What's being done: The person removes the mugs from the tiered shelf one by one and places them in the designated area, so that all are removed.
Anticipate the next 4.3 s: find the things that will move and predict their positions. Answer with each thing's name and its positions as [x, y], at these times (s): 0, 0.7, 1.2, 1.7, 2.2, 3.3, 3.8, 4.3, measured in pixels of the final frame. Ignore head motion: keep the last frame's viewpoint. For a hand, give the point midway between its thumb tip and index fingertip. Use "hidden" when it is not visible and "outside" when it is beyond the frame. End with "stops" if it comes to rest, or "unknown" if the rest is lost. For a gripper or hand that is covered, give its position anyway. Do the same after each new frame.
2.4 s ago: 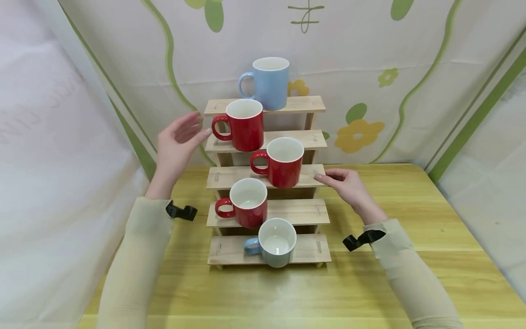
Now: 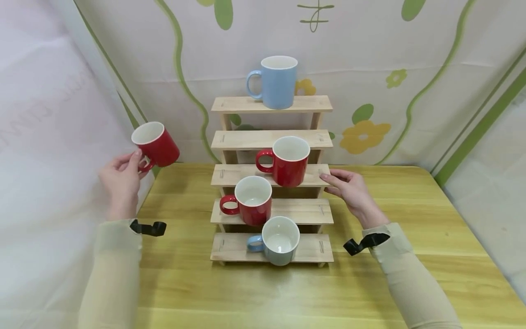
red mug with white interior: [155, 144] [163, 163] [162, 171] [146, 176] stops
left hand: [135, 150] [143, 170] [149, 179] [149, 180] [149, 181] [143, 173] [165, 108] [233, 63]

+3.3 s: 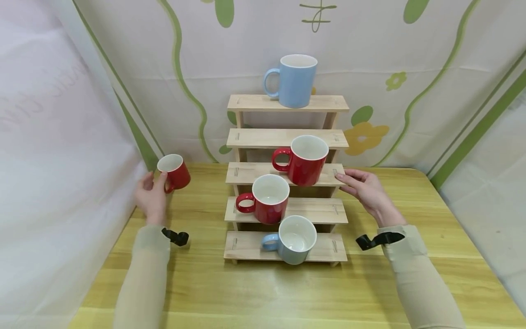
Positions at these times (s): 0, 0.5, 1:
left hand: [155, 171] [184, 104] [254, 61]

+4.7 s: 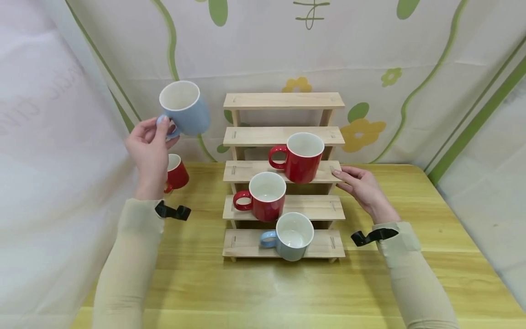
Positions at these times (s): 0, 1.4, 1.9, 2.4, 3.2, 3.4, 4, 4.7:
light blue mug: [186, 108] [196, 168] stops
left hand: [162, 116] [184, 176] [188, 178] [187, 177] [176, 159] [177, 150] [232, 143] [277, 149]

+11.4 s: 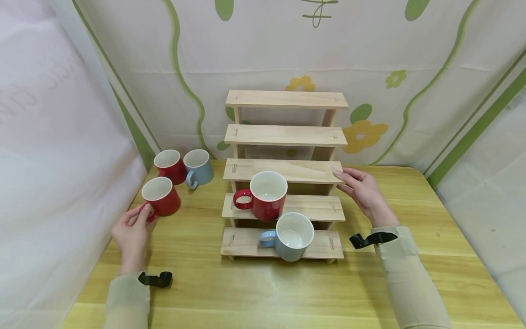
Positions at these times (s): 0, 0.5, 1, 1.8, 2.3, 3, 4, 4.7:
red mug with white interior: [269, 196] [269, 196] [269, 196] [269, 196] [269, 196] [268, 196] [266, 196] [231, 188]
left hand: [144, 205] [144, 205] [143, 188] [211, 181] [242, 194] [249, 194] [245, 198] [205, 198]

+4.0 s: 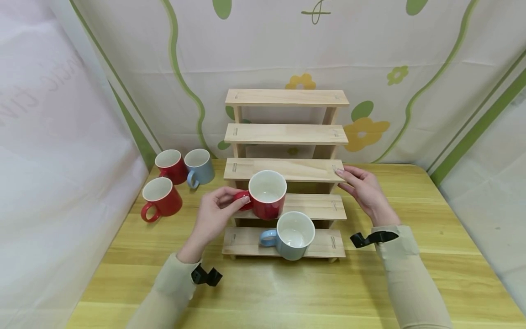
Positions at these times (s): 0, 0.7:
red mug with white interior: [267, 195] [231, 188]
left hand: [245, 198] [205, 197]

